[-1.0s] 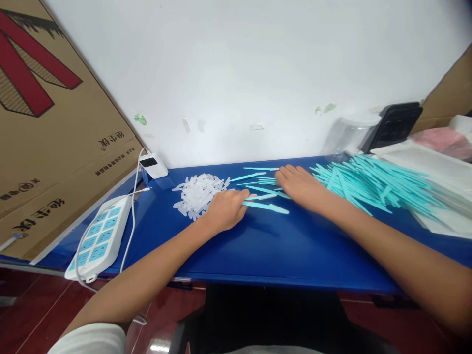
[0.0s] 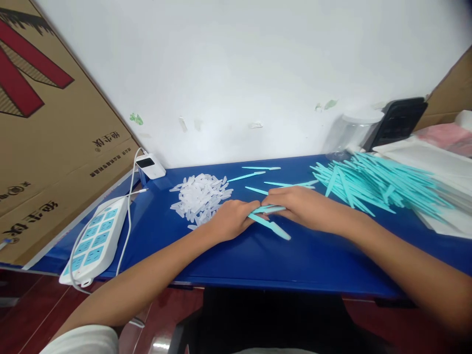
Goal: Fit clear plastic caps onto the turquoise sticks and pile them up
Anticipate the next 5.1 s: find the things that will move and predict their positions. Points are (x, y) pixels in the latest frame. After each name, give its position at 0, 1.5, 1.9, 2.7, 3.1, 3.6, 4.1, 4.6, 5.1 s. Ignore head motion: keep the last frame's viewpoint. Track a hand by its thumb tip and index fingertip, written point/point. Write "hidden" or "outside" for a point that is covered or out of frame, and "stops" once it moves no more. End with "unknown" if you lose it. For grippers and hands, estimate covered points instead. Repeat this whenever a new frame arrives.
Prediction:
bunch of turquoise sticks: (264, 216) (248, 179) (232, 165) (254, 200) (250, 201) (249, 191) (231, 167) (242, 179) (216, 161)
clear plastic cap: hidden (290, 164) (262, 202) hidden hidden hidden hidden hidden hidden
clear plastic cap: hidden hidden hidden hidden hidden (273, 173) (258, 213) (233, 236) (233, 236)
left hand: (263, 216)/(262, 215) (247, 183)/(245, 204) (234, 170)/(238, 188) (247, 202)/(249, 200) (251, 201)/(247, 203) (240, 191)/(237, 195) (226, 174)/(228, 183) (235, 185)/(227, 185) (211, 170)/(210, 174)
right hand: (269, 211)/(265, 216) (294, 157)/(295, 159) (264, 197)/(262, 200) (280, 187)/(260, 187) (280, 190)/(260, 187) (294, 174)/(276, 173) (259, 208)/(254, 214) (260, 199)/(265, 207) (272, 196)/(284, 204)

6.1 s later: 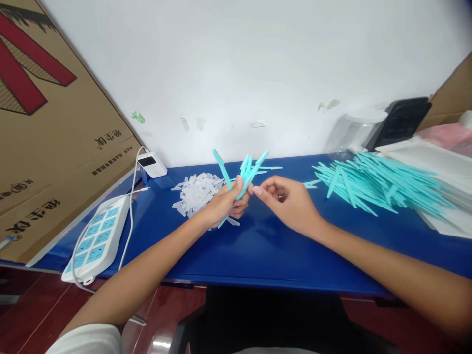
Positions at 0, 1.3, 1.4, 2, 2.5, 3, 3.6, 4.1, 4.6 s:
bunch of turquoise sticks: (244, 176) (234, 167) (240, 172) (268, 188) (282, 181) (284, 185) (319, 149) hidden hidden
left hand: (246, 176)/(246, 197) (238, 170)/(238, 184) (244, 174)/(243, 189) (261, 217)/(249, 218) (278, 219)/(276, 224) (259, 199)/(260, 196) (249, 192)/(251, 190) (252, 196)/(254, 195) (258, 201)/(263, 191)
right hand: (255, 193)/(259, 197) (252, 209)/(250, 207) (251, 206)/(243, 196) (250, 199)/(238, 198) (264, 177)/(259, 196) (258, 191)/(281, 207) (304, 155)/(312, 163) (323, 169)/(336, 166) (295, 189)/(302, 189)

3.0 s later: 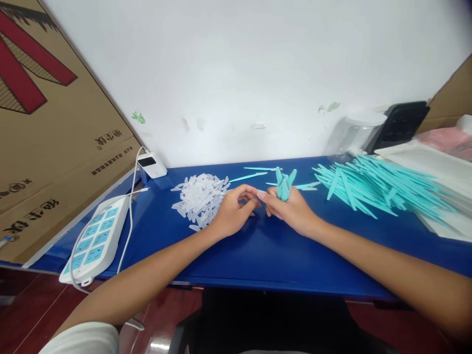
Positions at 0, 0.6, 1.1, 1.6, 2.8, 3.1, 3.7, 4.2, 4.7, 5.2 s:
bunch of turquoise sticks: (284, 187) (319, 151) hidden hidden hidden hidden hidden hidden hidden hidden
small bunch of turquoise sticks: hidden (272, 196) (272, 196) (272, 196) (256, 183) (258, 189) (265, 205) (256, 191) (264, 205) (257, 212)
pair of turquoise sticks: (255, 172) (255, 172) (255, 172) (255, 172) (259, 165) (267, 168) (277, 170) (263, 181) hidden hidden
left hand: (259, 200)/(260, 197) (249, 193)/(251, 192) (252, 198)/(254, 196) (258, 202)/(263, 193) (245, 189)/(247, 187) (243, 192)/(249, 189) (260, 207)/(253, 201) (242, 195)/(244, 197) (258, 205)/(250, 201) (258, 202)/(249, 208)
right hand: (258, 193)/(281, 209) (304, 157)/(311, 165) (322, 171)/(335, 168) (295, 191)/(301, 191) (264, 172)/(268, 170) (275, 176)/(282, 178) (284, 179)/(291, 187) (275, 189)/(284, 197) (267, 211)/(265, 213) (262, 206)/(260, 203)

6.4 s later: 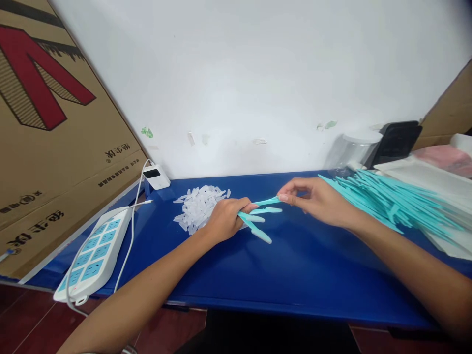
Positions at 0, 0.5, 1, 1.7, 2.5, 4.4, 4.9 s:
small bunch of turquoise sticks: (255, 213) (254, 208) (257, 211) (259, 208) (258, 209) (243, 186) (246, 189)
left hand: (255, 207)/(245, 217) (252, 204)/(248, 214) (256, 207)/(252, 217) (261, 203)/(256, 216) (257, 205)/(256, 218) (238, 189)/(240, 197) (241, 191)/(244, 199)
right hand: (280, 197)/(280, 199) (280, 197)/(272, 192) (279, 195)/(274, 196) (285, 188)/(281, 192) (281, 189)/(275, 186) (328, 174)/(332, 178) (273, 194)/(270, 200)

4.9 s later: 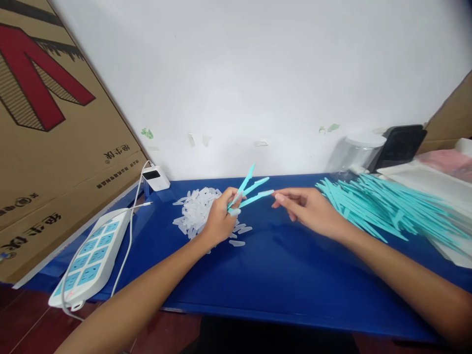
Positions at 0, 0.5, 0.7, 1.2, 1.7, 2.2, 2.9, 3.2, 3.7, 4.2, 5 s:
small bunch of turquoise sticks: (246, 192) (239, 187) (244, 194) (251, 206) (242, 200) (235, 188) (279, 213) (312, 184) (300, 180) hidden hidden
clear plastic cap: (274, 194) (287, 207) hidden hidden hidden hidden hidden hidden hidden hidden hidden
clear plastic cap: hidden hidden hidden (266, 209) (272, 200) hidden hidden hidden hidden hidden hidden
left hand: (241, 195)/(243, 202) (235, 195)/(237, 197) (238, 199)/(240, 201) (245, 200)/(240, 202) (234, 190)/(228, 196) (238, 187)/(242, 200) (292, 264)/(283, 256) (278, 238)/(276, 218) (257, 219)/(253, 218) (255, 215)/(250, 212) (247, 204)/(247, 202)
right hand: (274, 198)/(270, 204) (283, 203)/(291, 210) (267, 217)/(261, 214) (264, 211)/(263, 213) (278, 196)/(280, 205) (260, 214)/(252, 205) (266, 208)/(257, 230) (294, 177)/(308, 199) (288, 186)/(295, 194) (340, 183)/(354, 189) (316, 184)/(321, 187)

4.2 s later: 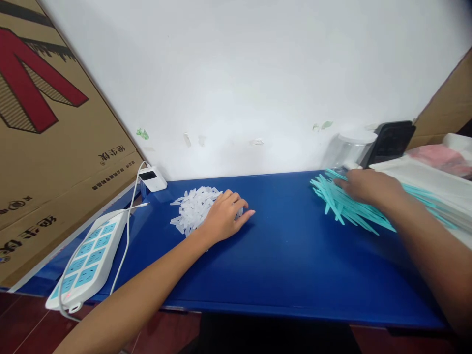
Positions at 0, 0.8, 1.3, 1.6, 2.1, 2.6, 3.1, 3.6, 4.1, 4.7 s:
left hand: (253, 212)/(247, 209) (244, 201)/(244, 199) (262, 221)/(266, 213) (267, 235)/(272, 214) (263, 235)/(267, 217) (261, 234)/(267, 218) stops
right hand: (335, 179)/(348, 184) (312, 180)/(317, 183) (275, 204)/(269, 200) (273, 220)/(263, 208) (275, 223)/(266, 208) stops

